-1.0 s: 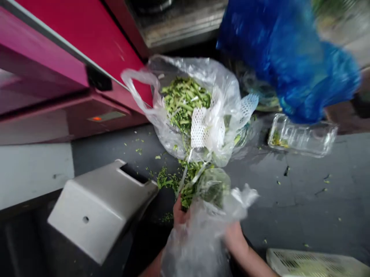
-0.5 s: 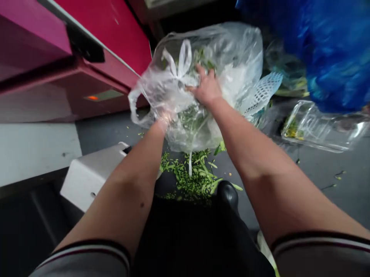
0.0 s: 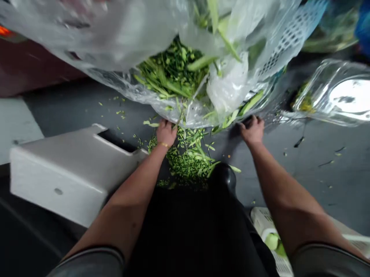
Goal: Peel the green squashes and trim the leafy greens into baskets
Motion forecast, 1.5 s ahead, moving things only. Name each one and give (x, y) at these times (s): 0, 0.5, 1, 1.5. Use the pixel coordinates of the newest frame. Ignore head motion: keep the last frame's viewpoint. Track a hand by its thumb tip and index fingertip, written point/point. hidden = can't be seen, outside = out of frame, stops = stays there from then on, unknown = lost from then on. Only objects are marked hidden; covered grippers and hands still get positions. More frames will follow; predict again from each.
large handful of green peels and trimmings: (188, 158) (184, 169) (180, 158) hidden
left hand: (177, 131)/(175, 124) (169, 169)/(164, 157) (181, 158)/(183, 154) unknown

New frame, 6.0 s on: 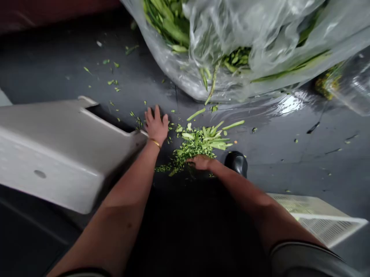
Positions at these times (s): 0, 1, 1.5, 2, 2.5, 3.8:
small pile of green vegetable bits: hidden hidden (190, 142) (190, 142) (188, 132) (161, 154)
left hand: (166, 114)/(155, 101) (195, 147)/(213, 121) unknown
right hand: (190, 166)/(186, 162) (204, 153)/(200, 139) unknown

